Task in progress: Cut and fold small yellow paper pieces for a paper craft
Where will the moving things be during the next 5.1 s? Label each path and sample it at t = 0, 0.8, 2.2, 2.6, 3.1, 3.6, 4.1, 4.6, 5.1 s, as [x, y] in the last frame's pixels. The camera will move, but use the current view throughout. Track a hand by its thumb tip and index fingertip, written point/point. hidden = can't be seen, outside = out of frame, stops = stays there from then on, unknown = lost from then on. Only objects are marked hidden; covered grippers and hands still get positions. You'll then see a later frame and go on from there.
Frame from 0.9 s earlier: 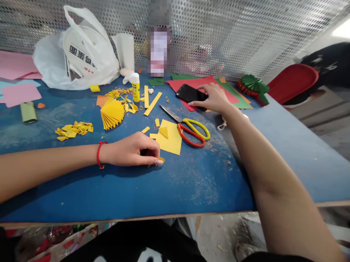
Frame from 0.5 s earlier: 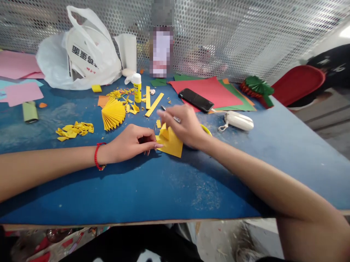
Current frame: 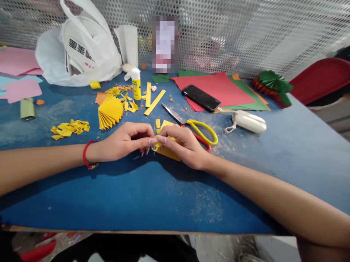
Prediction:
small folded yellow paper piece: [156, 143] [154, 147] [153, 134] [152, 138] stops
left hand: [158, 141]/[151, 147] [153, 149]/[148, 156] [150, 137]/[153, 149] [151, 143]/[152, 153] [151, 142]/[149, 154] [149, 143]/[149, 152] stops
right hand: [156, 139]/[160, 148] [156, 141]/[161, 142] [159, 137]/[158, 136] [159, 140]/[158, 135] [158, 141]/[156, 140] [156, 141]/[155, 141] [156, 142]/[156, 140] [154, 142]/[156, 140] [154, 141]/[159, 140]

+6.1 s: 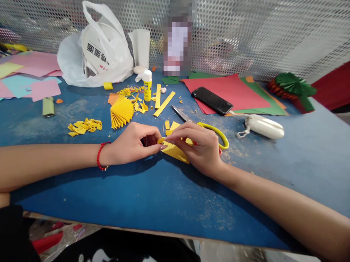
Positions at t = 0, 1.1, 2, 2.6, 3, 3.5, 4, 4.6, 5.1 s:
left hand: [164, 146]/[158, 148] [164, 142]/[160, 145] [162, 142]/[160, 146] [163, 144]/[162, 146] [161, 145]/[161, 146] [159, 145]/[162, 146] [164, 149]/[162, 147] [169, 150]/[157, 155] [153, 156]/[135, 157]
right hand: [170, 139]/[167, 141] [171, 136]/[166, 141] [169, 138]/[168, 140] [167, 140]/[170, 141] [167, 142]/[170, 140] [165, 141]/[173, 135] [165, 142]/[177, 135] [168, 139]/[177, 127] [173, 131]/[179, 130]

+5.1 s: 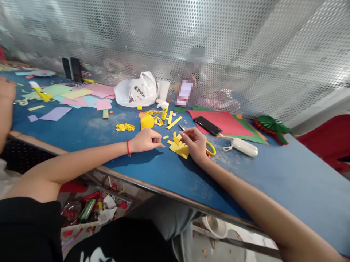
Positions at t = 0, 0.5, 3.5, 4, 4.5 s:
left hand: [166, 145]/[155, 146] [116, 118]/[116, 122] [132, 125]/[133, 122] [134, 132]/[135, 132] [167, 143]/[172, 138]
right hand: [179, 133]/[183, 135] [178, 135]/[181, 137] [187, 86]/[184, 88] [187, 109]/[191, 109] [196, 104]/[197, 107]

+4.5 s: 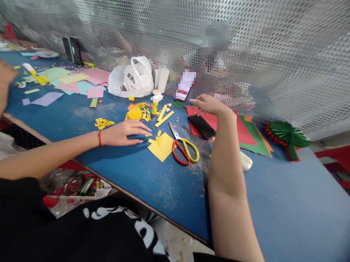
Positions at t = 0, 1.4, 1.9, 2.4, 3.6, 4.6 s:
pointed folded yellow paper piece: [159, 140] [182, 62] [177, 77] hidden [163, 58] [167, 73]
left hand: [142, 142]/[150, 137] [172, 50]/[189, 64] [185, 64]/[188, 78] [184, 83]/[173, 94] [169, 58]/[180, 47] [173, 65]/[168, 79]

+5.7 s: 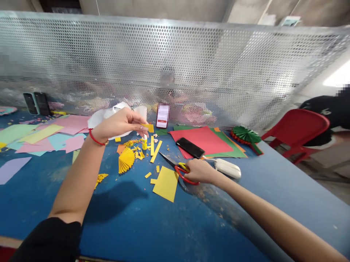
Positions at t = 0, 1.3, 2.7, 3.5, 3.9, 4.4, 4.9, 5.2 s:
red and yellow handled scissors: [179, 169] [183, 143] [183, 143] [181, 143] [180, 142] [179, 144] [177, 142] [188, 142]
pointed folded yellow paper piece: [149, 128] [142, 96] [154, 112] [154, 111] [154, 109] [153, 110] [150, 111] [149, 110]
left hand: [149, 129]/[150, 132] [138, 103]/[139, 97] [158, 116]/[131, 102] [157, 116]/[129, 104] [155, 115]/[127, 103] [153, 116]/[126, 104] [151, 115]/[124, 104] [149, 116]/[124, 104]
right hand: [182, 173]/[190, 176] [168, 153]/[178, 154] [168, 153]/[178, 158] [168, 153]/[181, 160] [166, 155]/[183, 159] [167, 154]/[182, 160] [165, 153]/[181, 161] [176, 151]/[191, 159]

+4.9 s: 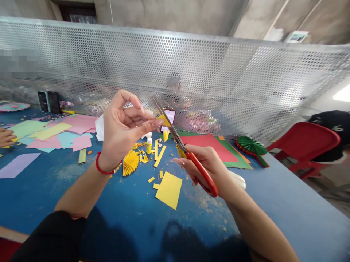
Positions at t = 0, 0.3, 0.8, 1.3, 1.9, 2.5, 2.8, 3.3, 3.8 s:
red and yellow handled scissors: [184, 149] [194, 149] [183, 170] [189, 174] stops
pointed folded yellow paper piece: [164, 120] [162, 119] [159, 171] hidden hidden hidden hidden [160, 200] [161, 205]
left hand: [165, 124]/[140, 112] [162, 124]/[139, 112] [168, 176]/[163, 171] [168, 185]/[168, 188] [172, 196]/[170, 187] [170, 200]/[164, 205] [169, 201]/[159, 208] [164, 204]/[157, 208] [160, 207]/[159, 211]
right hand: [174, 160]/[188, 169] [184, 158]/[197, 167] [181, 175]/[180, 170] [163, 197]/[161, 196] [170, 203]/[163, 206] [177, 208]/[166, 208] [173, 208]/[163, 209] [169, 203]/[162, 207] [166, 206]/[162, 208]

